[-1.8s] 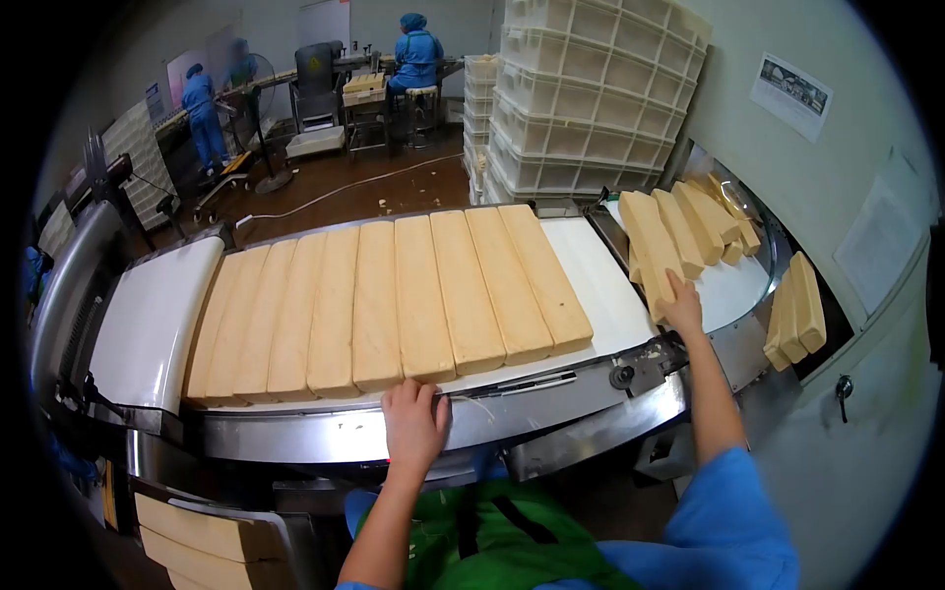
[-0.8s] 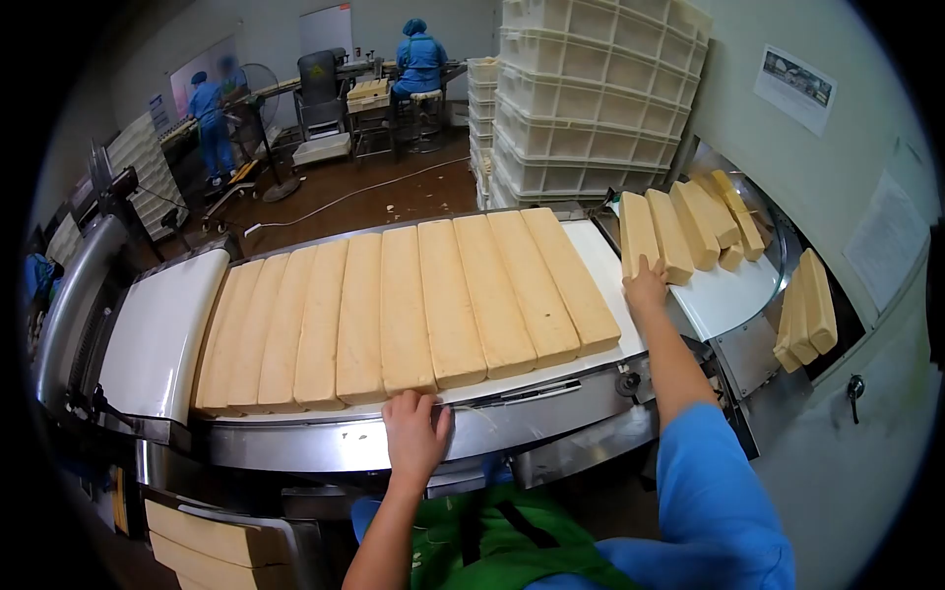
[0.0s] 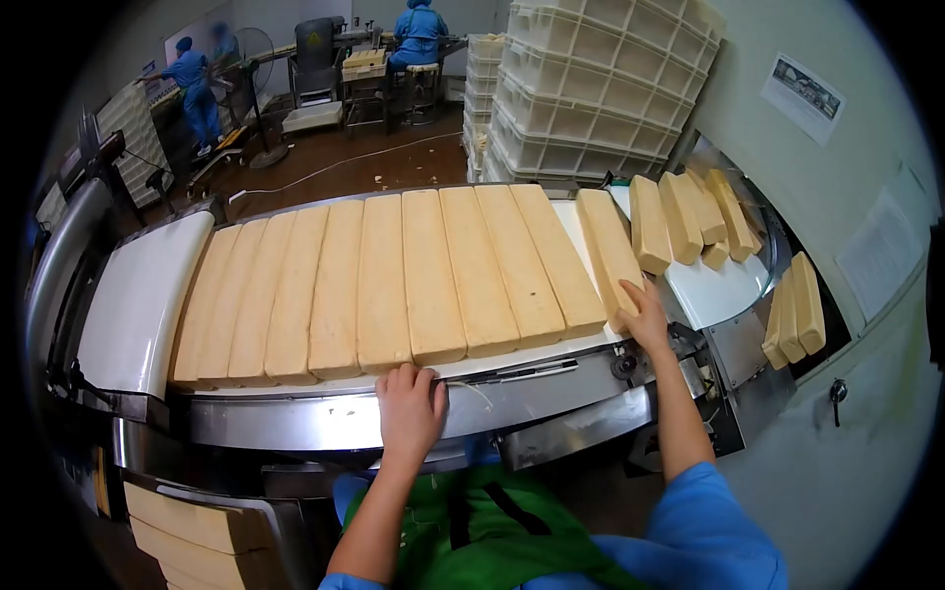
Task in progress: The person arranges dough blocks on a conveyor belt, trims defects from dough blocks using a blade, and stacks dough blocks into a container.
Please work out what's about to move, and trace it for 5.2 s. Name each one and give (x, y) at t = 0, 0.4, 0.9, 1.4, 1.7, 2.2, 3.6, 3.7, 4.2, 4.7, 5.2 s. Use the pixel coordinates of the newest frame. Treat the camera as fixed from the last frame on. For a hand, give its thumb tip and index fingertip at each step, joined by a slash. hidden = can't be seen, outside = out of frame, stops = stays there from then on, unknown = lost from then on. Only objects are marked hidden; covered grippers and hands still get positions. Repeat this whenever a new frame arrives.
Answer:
long dough block: (610, 258) (582, 249) (586, 263) stops
long dough block: (648, 223) (648, 223) (648, 223) (632, 220) (631, 221) (608, 264) (532, 266) stops
long dough block: (679, 217) (679, 217) (679, 217) (679, 217) (679, 217) (679, 217) (669, 296) (621, 309) (241, 455) outside (214, 583)
long dough block: hidden hidden hidden (696, 224) (696, 224) (696, 224) (696, 224) (696, 224) (666, 238) (645, 230) (616, 226)
left hand: (441, 386)/(432, 378) (443, 385)/(434, 377) (444, 385)/(435, 378) (446, 386)/(435, 378) (445, 385)/(433, 378) (444, 391)/(434, 379) (553, 374)/(545, 348) (581, 348)/(569, 329) (269, 492)/(259, 458) outside outside
right hand: (619, 311)/(622, 281) (601, 310)/(596, 281) (526, 303)/(525, 294) (610, 252)/(622, 229) (614, 264)/(635, 240) (621, 323)/(619, 290) (713, 371)/(703, 329) (676, 408)/(665, 355) (647, 264)/(653, 246) (633, 253)/(642, 236) (653, 265)/(663, 240)

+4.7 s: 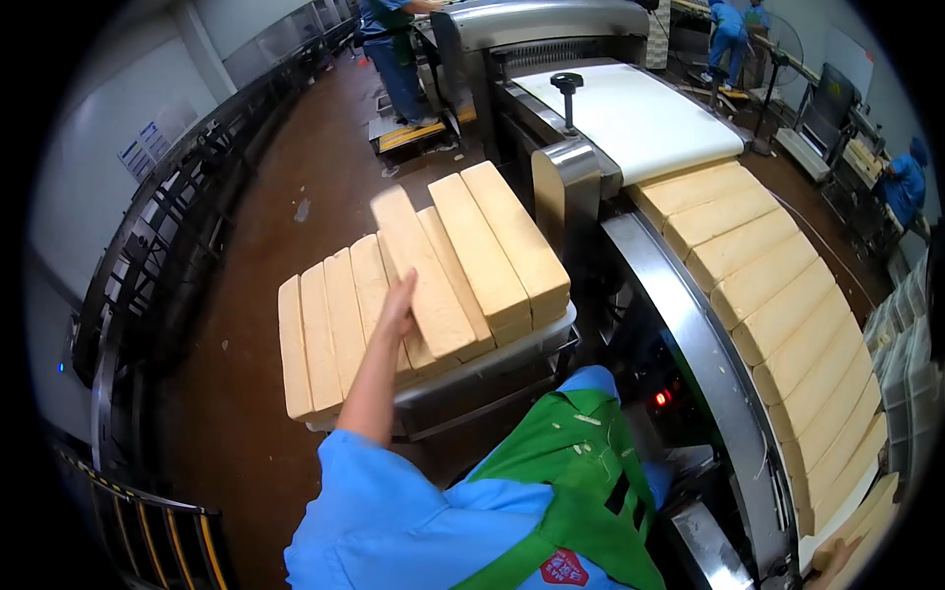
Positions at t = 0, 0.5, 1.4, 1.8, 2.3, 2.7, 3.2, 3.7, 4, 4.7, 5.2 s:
long dough block: (422, 273) (446, 272) (462, 259) stops
long dough block: (864, 531) (879, 498) (386, 271) (426, 272) hidden hidden hidden hidden hidden hidden hidden
long dough block: hidden hidden hidden hidden (871, 515) (871, 515) (871, 515) (880, 483) (879, 473) (876, 465) (876, 465)
left hand: (409, 262)/(420, 262) (430, 263)/(420, 259) (371, 272)/(388, 268) (386, 283)/(381, 280) (650, 323)/(661, 294) (766, 418)/(774, 409) stops

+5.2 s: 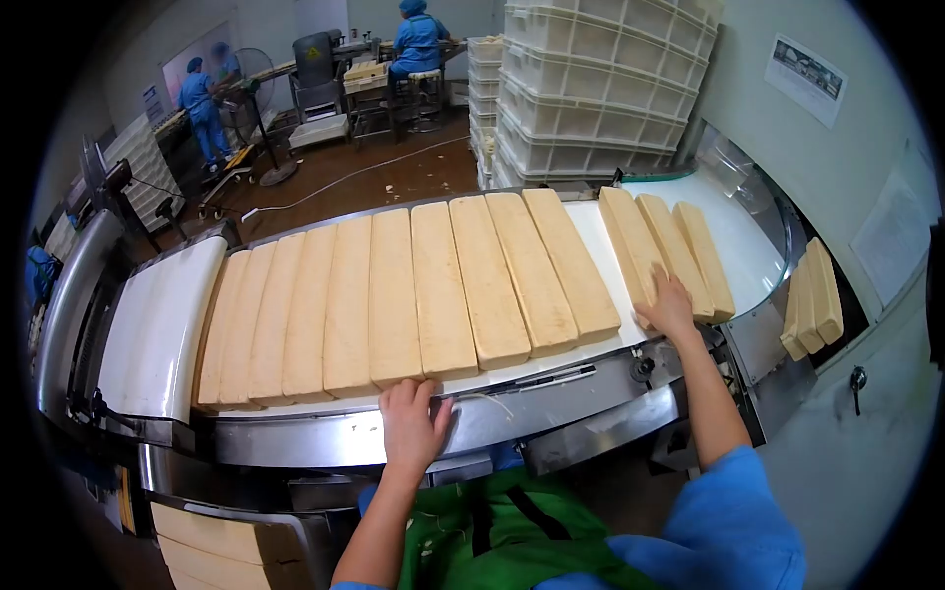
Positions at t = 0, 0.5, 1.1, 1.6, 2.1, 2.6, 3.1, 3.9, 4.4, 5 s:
long dough block: (632, 248) (598, 265) stops
long dough block: (675, 254) (675, 254) (665, 255) (610, 253) (609, 254) (551, 287) stops
long dough block: (704, 260) (704, 260) (704, 260) (704, 260) (704, 260) (673, 259) (624, 246) (580, 274) stops
thin metal blade: (551, 375) (551, 375) (551, 375) (551, 375) (551, 375) (551, 375) (551, 375) (551, 375) (561, 382) (631, 343)
left hand: (448, 402)/(434, 388) (501, 401)/(488, 374) (495, 412)/(484, 379) (458, 416)/(443, 390) (459, 413)/(443, 389) (453, 407)/(440, 390) stops
right hand: (643, 308)/(648, 273) (608, 307)/(605, 277) (655, 301)/(673, 277) (628, 312)/(627, 277) (615, 329)/(624, 284) (688, 308)/(701, 277) (642, 303)/(642, 279) (575, 354)/(581, 324) (593, 399)/(593, 388) (648, 372)/(651, 356)

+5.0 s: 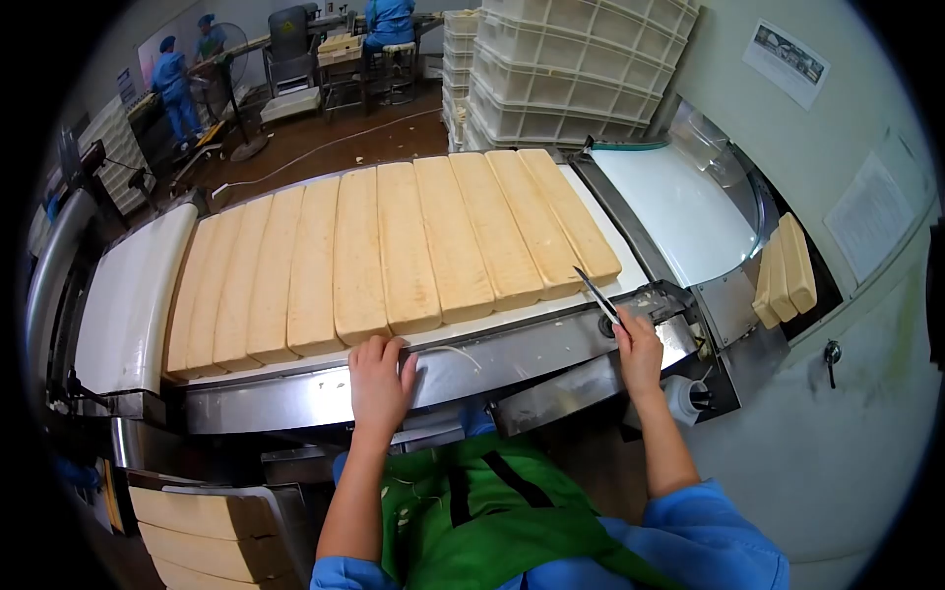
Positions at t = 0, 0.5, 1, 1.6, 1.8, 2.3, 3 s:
thin metal blade: (598, 296) (564, 318) (581, 314) (518, 356) (466, 338) (486, 338) (486, 338)
right hand: (616, 327)/(619, 310) (585, 346)/(587, 327) (593, 336)/(595, 316) (536, 372)/(528, 350) (505, 348)/(498, 329) (533, 330)/(533, 317) (539, 330)/(535, 320)

